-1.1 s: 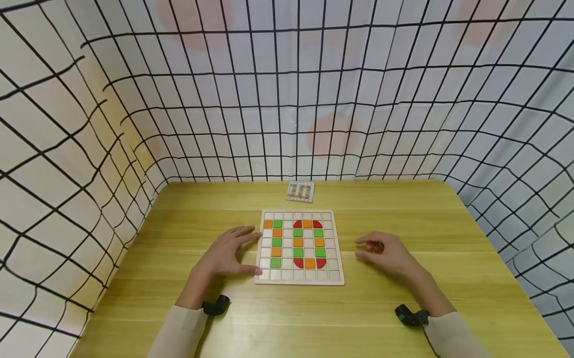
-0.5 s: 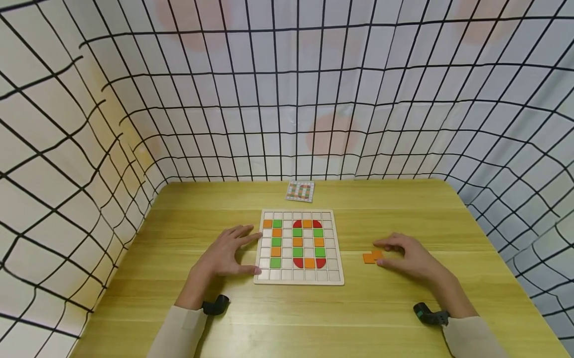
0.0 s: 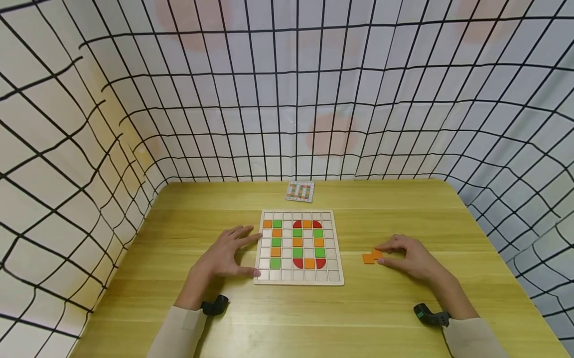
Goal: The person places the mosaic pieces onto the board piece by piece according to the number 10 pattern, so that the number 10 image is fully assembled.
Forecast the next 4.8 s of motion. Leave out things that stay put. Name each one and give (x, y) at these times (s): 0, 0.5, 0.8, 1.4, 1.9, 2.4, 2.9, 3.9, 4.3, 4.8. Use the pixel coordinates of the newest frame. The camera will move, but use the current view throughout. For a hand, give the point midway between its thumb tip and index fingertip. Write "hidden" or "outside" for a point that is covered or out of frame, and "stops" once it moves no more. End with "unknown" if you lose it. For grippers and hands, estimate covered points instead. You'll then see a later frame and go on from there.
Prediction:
orange square mosaic tile: (377, 254) (374, 245) (356, 243) (319, 247) (283, 253) (268, 259) (265, 263) stops
right hand: (380, 254) (376, 246) (358, 244) (320, 249) (287, 255) (270, 261) (267, 263) (304, 251) (328, 247) (354, 250)

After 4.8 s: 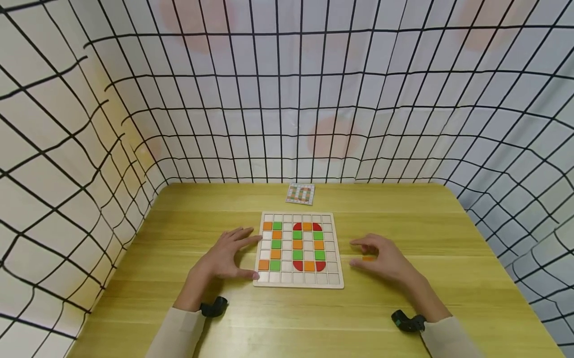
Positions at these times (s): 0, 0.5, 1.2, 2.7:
orange square mosaic tile: (369, 260) (369, 260) (363, 254) (290, 262)
right hand: (353, 253) (369, 258) (363, 255) (292, 264)

